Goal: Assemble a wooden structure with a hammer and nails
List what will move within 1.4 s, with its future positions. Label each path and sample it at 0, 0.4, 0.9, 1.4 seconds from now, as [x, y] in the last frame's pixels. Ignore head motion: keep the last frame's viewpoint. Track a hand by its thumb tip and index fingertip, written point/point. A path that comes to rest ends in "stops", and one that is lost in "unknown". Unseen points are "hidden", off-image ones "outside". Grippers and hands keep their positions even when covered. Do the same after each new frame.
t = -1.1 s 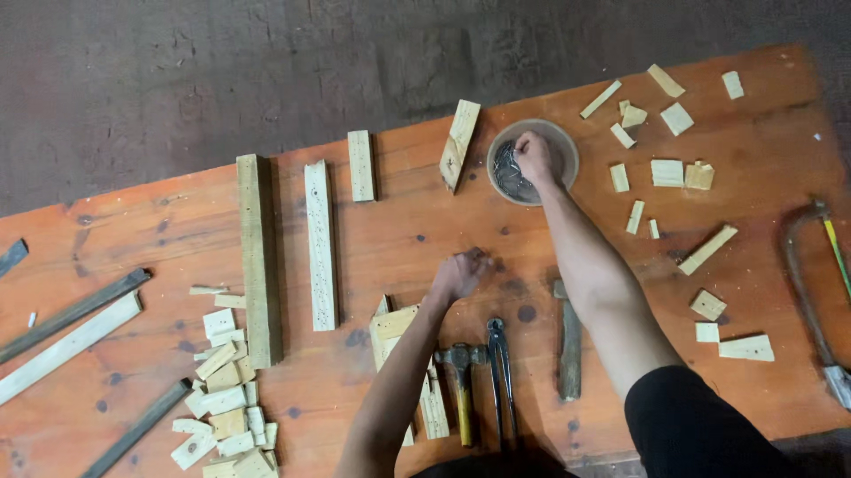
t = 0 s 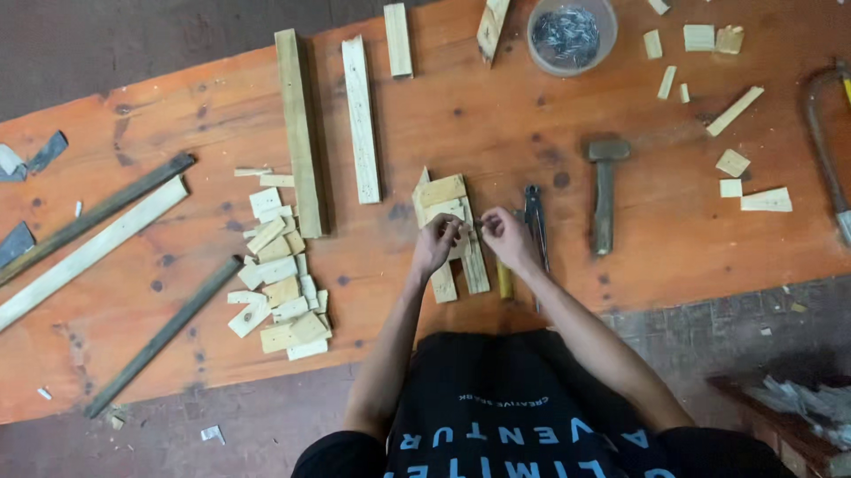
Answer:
small metal nail: [479, 224] [464, 248] stops
left hand: [457, 222]/[461, 224] [450, 252]/[453, 248] [448, 258]/[452, 256] [457, 251]/[459, 248]
right hand: [483, 230]/[481, 221] [470, 251]/[468, 246] stops

